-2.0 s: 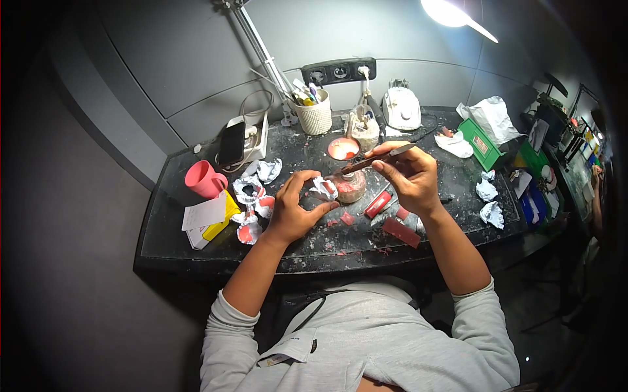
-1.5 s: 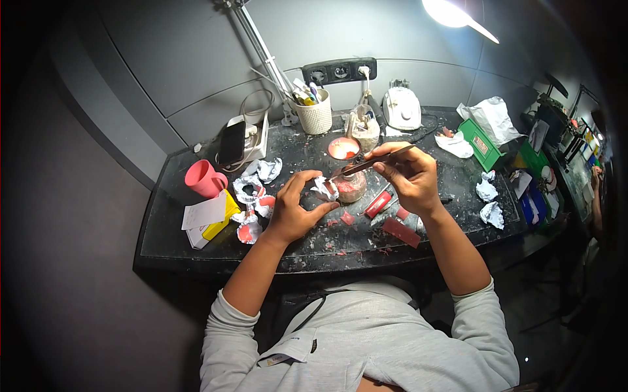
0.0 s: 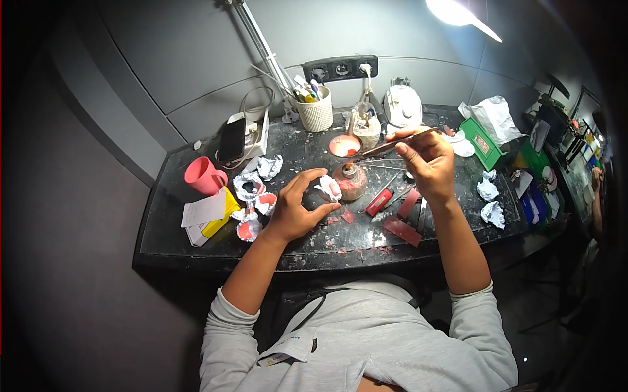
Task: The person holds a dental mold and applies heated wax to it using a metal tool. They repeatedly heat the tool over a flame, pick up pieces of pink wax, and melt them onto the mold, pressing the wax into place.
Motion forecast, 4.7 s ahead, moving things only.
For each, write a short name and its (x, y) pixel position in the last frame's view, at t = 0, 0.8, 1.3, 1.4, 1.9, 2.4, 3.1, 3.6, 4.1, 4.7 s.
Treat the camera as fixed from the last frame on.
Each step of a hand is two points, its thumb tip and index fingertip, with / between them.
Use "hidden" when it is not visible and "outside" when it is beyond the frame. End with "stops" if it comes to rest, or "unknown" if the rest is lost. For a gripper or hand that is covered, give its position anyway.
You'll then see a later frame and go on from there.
metal wax knife with brown handle: (390, 145) (376, 160) (390, 140) (390, 140) (377, 156) (376, 156) (388, 146) (392, 139) (380, 153) (378, 155)
right hand: (398, 144)/(398, 134) (386, 158)/(383, 146) (396, 139)/(397, 130) (397, 138)/(398, 129) (382, 152)/(383, 144) (379, 153)/(380, 146) (398, 140)/(399, 136) (400, 135)/(402, 128) (390, 148)/(390, 141) (387, 152)/(386, 143)

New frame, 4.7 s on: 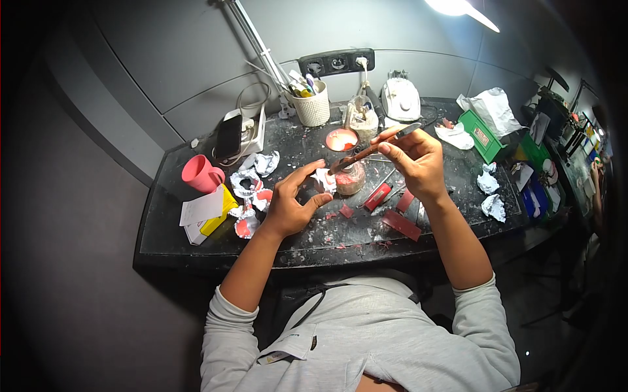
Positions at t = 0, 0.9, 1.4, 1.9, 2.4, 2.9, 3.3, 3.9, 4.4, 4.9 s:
metal wax knife with brown handle: (375, 148) (388, 132) (376, 146) (371, 150) (390, 130) (380, 144) (373, 150) stops
right hand: (384, 145)/(383, 135) (398, 129)/(399, 120) (386, 142)/(385, 132) (381, 146)/(379, 136) (398, 126)/(400, 119) (390, 138)/(391, 130) (380, 146)/(380, 137) stops

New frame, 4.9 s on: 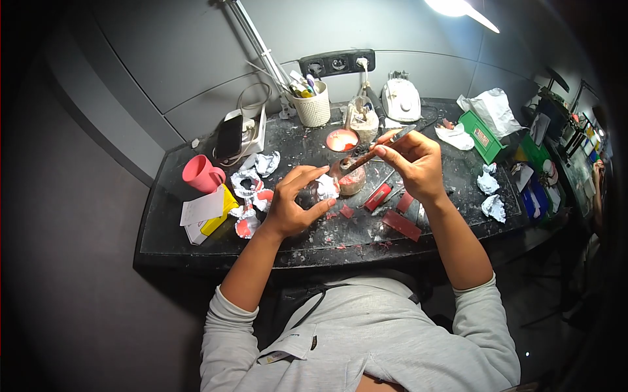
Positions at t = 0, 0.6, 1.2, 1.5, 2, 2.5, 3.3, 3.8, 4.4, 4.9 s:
metal wax knife with brown handle: (373, 154) (373, 157) (389, 134) (389, 137) (372, 154) (372, 153) (388, 138) (375, 152) stops
left hand: (330, 200)/(329, 167) (328, 199)/(326, 166) (328, 195)/(324, 164) (325, 194)/(323, 163) (324, 196)/(323, 164) (325, 195)/(324, 164) (323, 190)/(317, 162) (324, 191)/(319, 163) (324, 195)/(322, 166) (324, 199)/(326, 167)
right hand: (380, 148)/(379, 140) (380, 152)/(380, 144) (397, 132)/(397, 123) (395, 135)/(395, 126) (376, 151)/(375, 142) (375, 151)/(375, 143) (393, 133)/(394, 128) (382, 146)/(381, 138) (377, 151)/(375, 142) (376, 153)/(374, 143)

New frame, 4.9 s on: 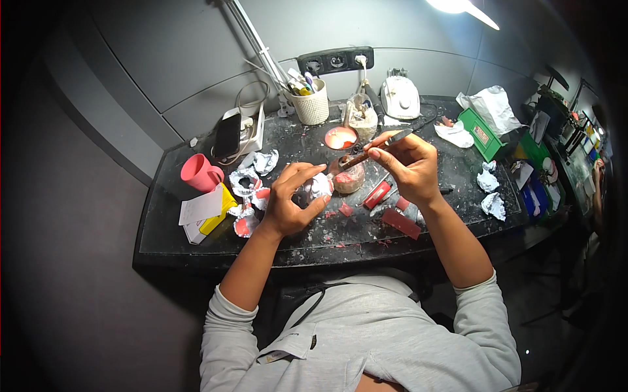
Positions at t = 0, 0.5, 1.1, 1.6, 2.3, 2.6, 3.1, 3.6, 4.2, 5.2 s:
metal wax knife with brown handle: (370, 153) (370, 153) (379, 143) (369, 150) (371, 148) (370, 150) (370, 150) (372, 150) (392, 127) (371, 148)
left hand: (323, 197)/(324, 165) (323, 197)/(324, 166) (322, 192)/(319, 163) (324, 194)/(321, 165) (322, 193)/(321, 166) (321, 191)/(320, 167) (318, 188)/(321, 174) (317, 186)/(321, 175) (323, 186)/(314, 160) (324, 190)/(318, 162)
right hand: (375, 151)/(373, 141) (373, 152)/(373, 142) (388, 137)/(387, 131) (377, 144)/(375, 136) (381, 138)/(380, 133) (383, 140)/(381, 133) (381, 145)/(378, 135) (384, 145)/(380, 133) (402, 122)/(403, 115) (383, 141)/(380, 132)

